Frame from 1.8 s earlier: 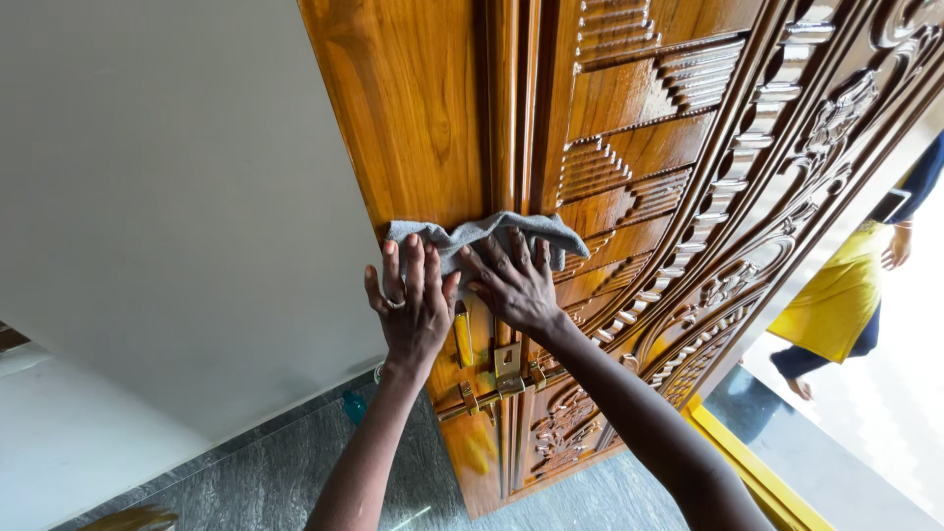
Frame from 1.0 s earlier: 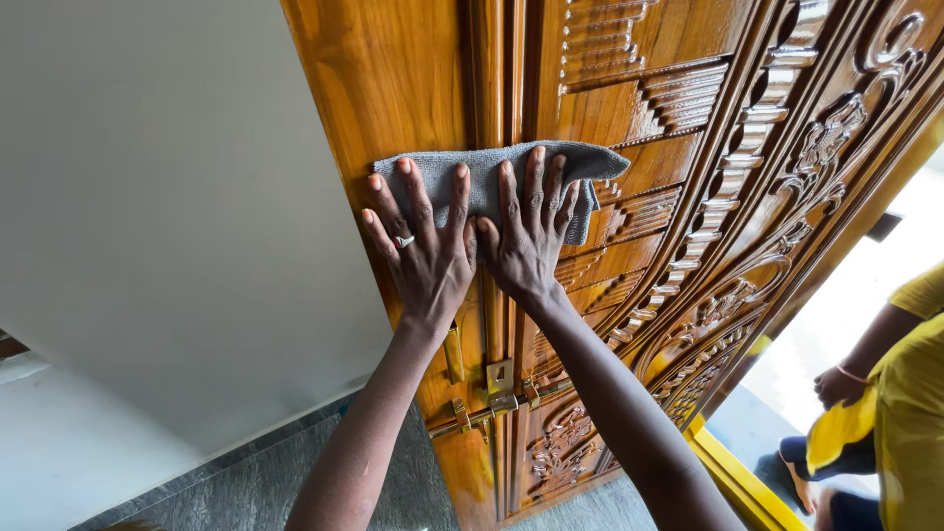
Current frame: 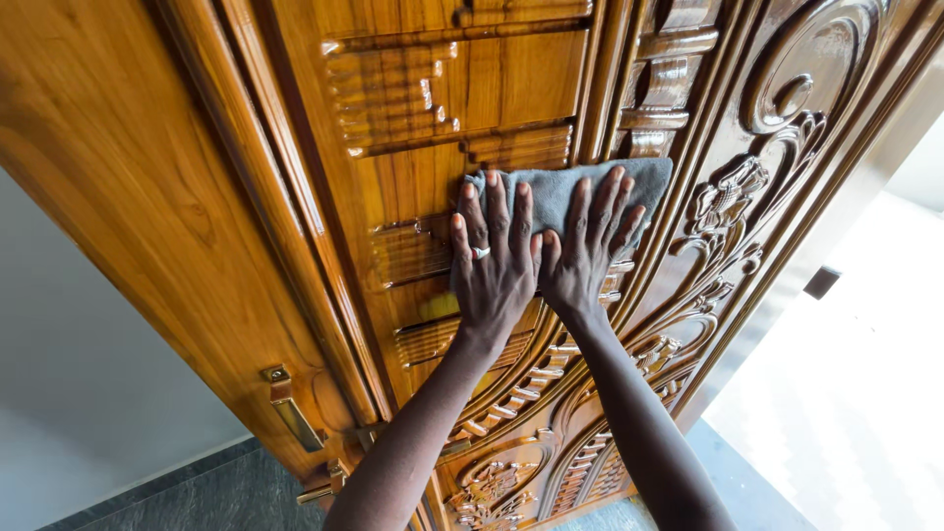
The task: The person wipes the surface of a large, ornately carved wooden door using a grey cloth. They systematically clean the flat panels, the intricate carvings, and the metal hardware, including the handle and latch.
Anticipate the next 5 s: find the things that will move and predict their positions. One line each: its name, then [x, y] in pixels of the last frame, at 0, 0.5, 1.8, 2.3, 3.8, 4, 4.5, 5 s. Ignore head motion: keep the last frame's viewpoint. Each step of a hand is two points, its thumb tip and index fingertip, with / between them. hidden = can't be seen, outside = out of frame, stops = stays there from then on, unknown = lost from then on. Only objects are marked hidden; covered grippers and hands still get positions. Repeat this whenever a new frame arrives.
grey cloth: [558, 201] [554, 285] [427, 432] [547, 352] [455, 383] [451, 386] [442, 394] [383, 412]
brass latch handle plate: [372, 438] [372, 438] [372, 438] [372, 438] [396, 492] [392, 493] [398, 484] hidden
left hand: [538, 230]/[517, 180] [536, 321]/[518, 279] [450, 460]/[417, 431] [543, 386]/[534, 349] outside outside/[400, 524] [394, 528]/[394, 523] [387, 475]/[364, 445]
right hand: [552, 227]/[588, 180] [554, 300]/[586, 262] [446, 446]/[426, 416] [559, 369]/[555, 335] [399, 381]/[408, 349] [398, 383]/[403, 353] [401, 380]/[408, 351] [376, 423]/[380, 387]

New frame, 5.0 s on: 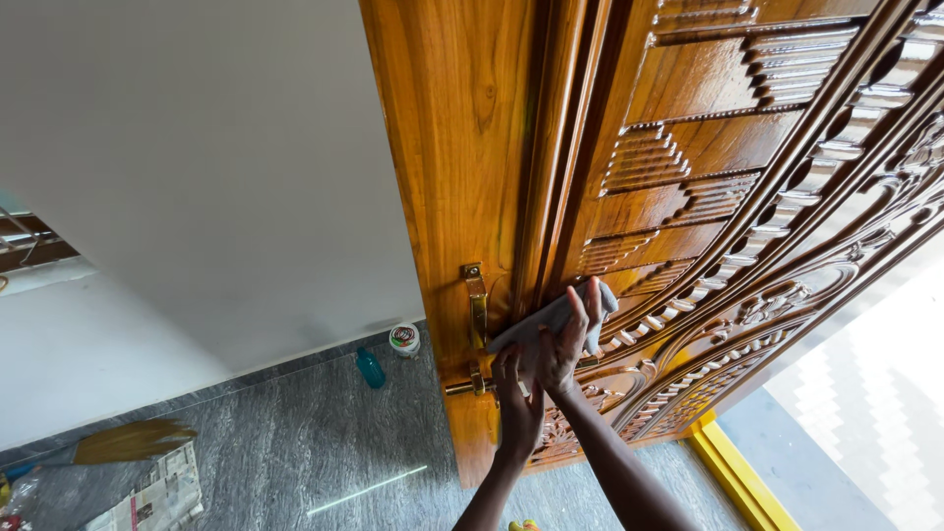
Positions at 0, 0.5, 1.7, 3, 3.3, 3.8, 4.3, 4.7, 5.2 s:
grey cloth: [549, 320] [491, 360] [471, 321] [503, 371] [466, 393] [488, 401] [560, 383] [544, 383] [564, 388]
left hand: [538, 379]/[518, 351] [484, 364]/[456, 350] [476, 329]/[473, 325] [441, 361]/[417, 353] [453, 368]/[439, 349] [454, 369]/[440, 350] [459, 372]/[440, 353] [461, 413]/[451, 407] [536, 402]/[527, 387]
right hand: [550, 327]/[568, 292] [527, 351]/[535, 333] [476, 340]/[484, 319] [521, 352]/[528, 345] [468, 400]/[460, 385] [496, 399]/[479, 388] [574, 364]/[574, 354] [547, 387]/[554, 362] [570, 383]/[573, 361]

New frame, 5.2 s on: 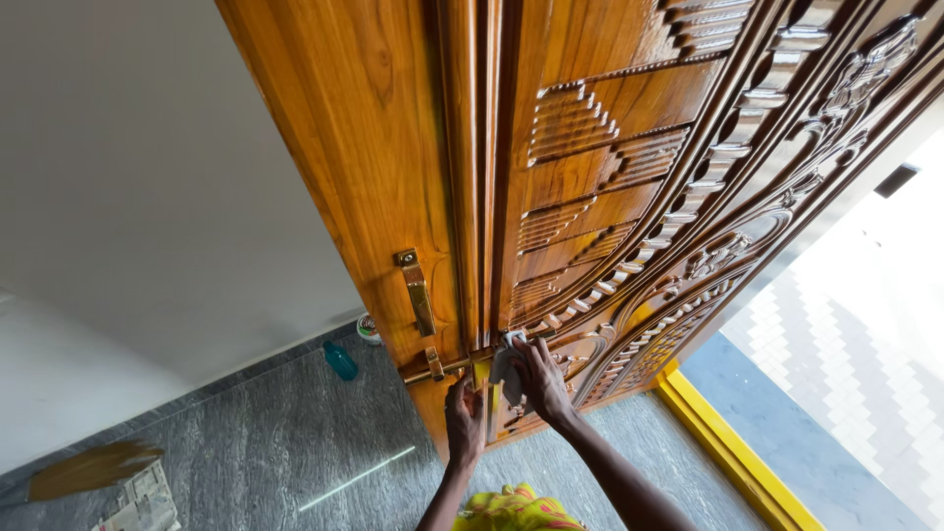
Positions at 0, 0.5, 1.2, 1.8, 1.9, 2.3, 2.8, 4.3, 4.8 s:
grey cloth: [507, 369] [547, 349] [510, 348] [557, 395] [521, 411] [512, 428] [495, 405] [598, 316] [664, 272]
brass latch handle plate: [481, 372] [493, 385] [496, 388] [495, 387] [492, 386] [489, 385] [481, 372] stops
left hand: [481, 386]/[472, 372] [503, 399]/[497, 392] [512, 413]/[507, 411] [506, 413]/[506, 416] [508, 418]/[507, 416] [500, 433]/[501, 435] [500, 436]/[496, 432] unknown
right hand: [513, 363]/[514, 340] [549, 343]/[549, 325] [506, 362]/[500, 356] [556, 368]/[550, 361] [519, 392]/[508, 388] [500, 406]/[498, 414] [487, 379]/[487, 388] [615, 296]/[614, 269] [676, 243]/[664, 220]

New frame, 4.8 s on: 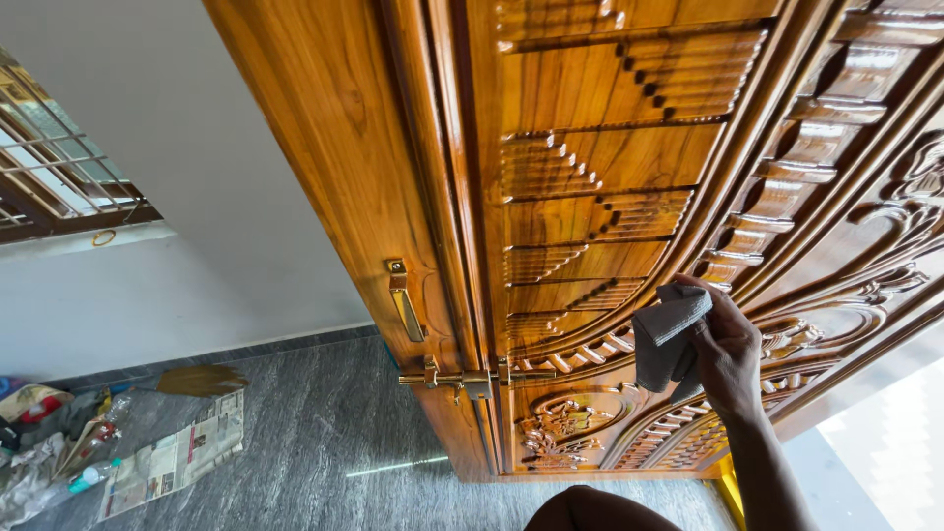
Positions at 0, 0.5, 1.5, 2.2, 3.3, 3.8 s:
grey cloth: [668, 339] [690, 334] [637, 353] [551, 271] [606, 231] [660, 206]
right hand: [688, 311]/[684, 282] [710, 307]/[703, 284] [632, 311]/[621, 301] [620, 238]/[636, 226] [616, 224]/[701, 182] [696, 202]/[780, 152]

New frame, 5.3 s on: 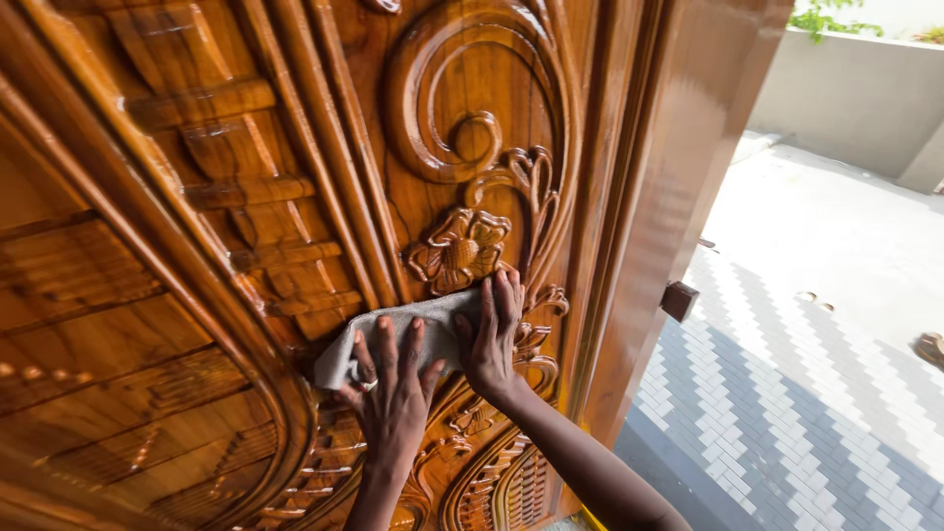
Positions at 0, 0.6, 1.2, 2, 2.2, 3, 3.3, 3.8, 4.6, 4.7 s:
grey cloth: [419, 333] [523, 313] [537, 274] [547, 323] [527, 338] [366, 419] [316, 463] [107, 488] [314, 392] [310, 390]
left hand: [443, 361]/[417, 318] [549, 338]/[518, 296] [534, 297]/[566, 247] [556, 348]/[565, 305] [525, 369]/[540, 330] [354, 448]/[340, 421] [320, 491]/[278, 475] [175, 485]/[89, 500] [315, 441]/[262, 411] [316, 438]/[267, 406]
right hand: [467, 310]/[485, 283] [576, 285]/[586, 290] [570, 247]/[616, 205] [573, 304]/[609, 269] [549, 327]/[588, 295] [368, 437]/[367, 401] [315, 501]/[282, 473] outside [314, 400]/[339, 357] [318, 397]/[347, 354]

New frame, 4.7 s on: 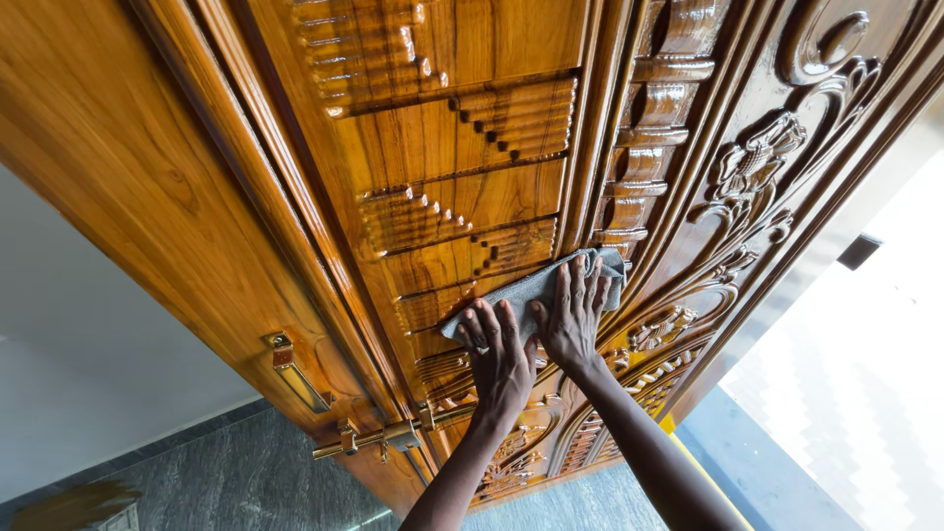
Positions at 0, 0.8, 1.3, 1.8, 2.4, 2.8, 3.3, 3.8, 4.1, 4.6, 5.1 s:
grey cloth: [531, 294] [420, 315] [574, 280] [654, 284] [466, 316] [351, 344] [390, 287] [512, 259] [456, 271] [452, 276] [541, 257]
left hand: [533, 337]/[498, 302] [409, 344]/[392, 308] [579, 312]/[555, 272] [611, 318]/[649, 282] [439, 354]/[396, 319] [410, 403]/[338, 387] [441, 331]/[374, 276] [520, 304]/[486, 252] [476, 311]/[434, 256] [488, 314]/[433, 258] [572, 275]/[529, 236]
right hand: [534, 302]/[567, 265] [420, 325]/[416, 299] [583, 292]/[614, 254] [657, 291]/[700, 263] [467, 313]/[504, 275] [341, 360]/[316, 323] [396, 292]/[414, 240] [524, 253]/[559, 224] [464, 265]/[486, 233] [458, 266]/[469, 241] [552, 251]/[571, 222]

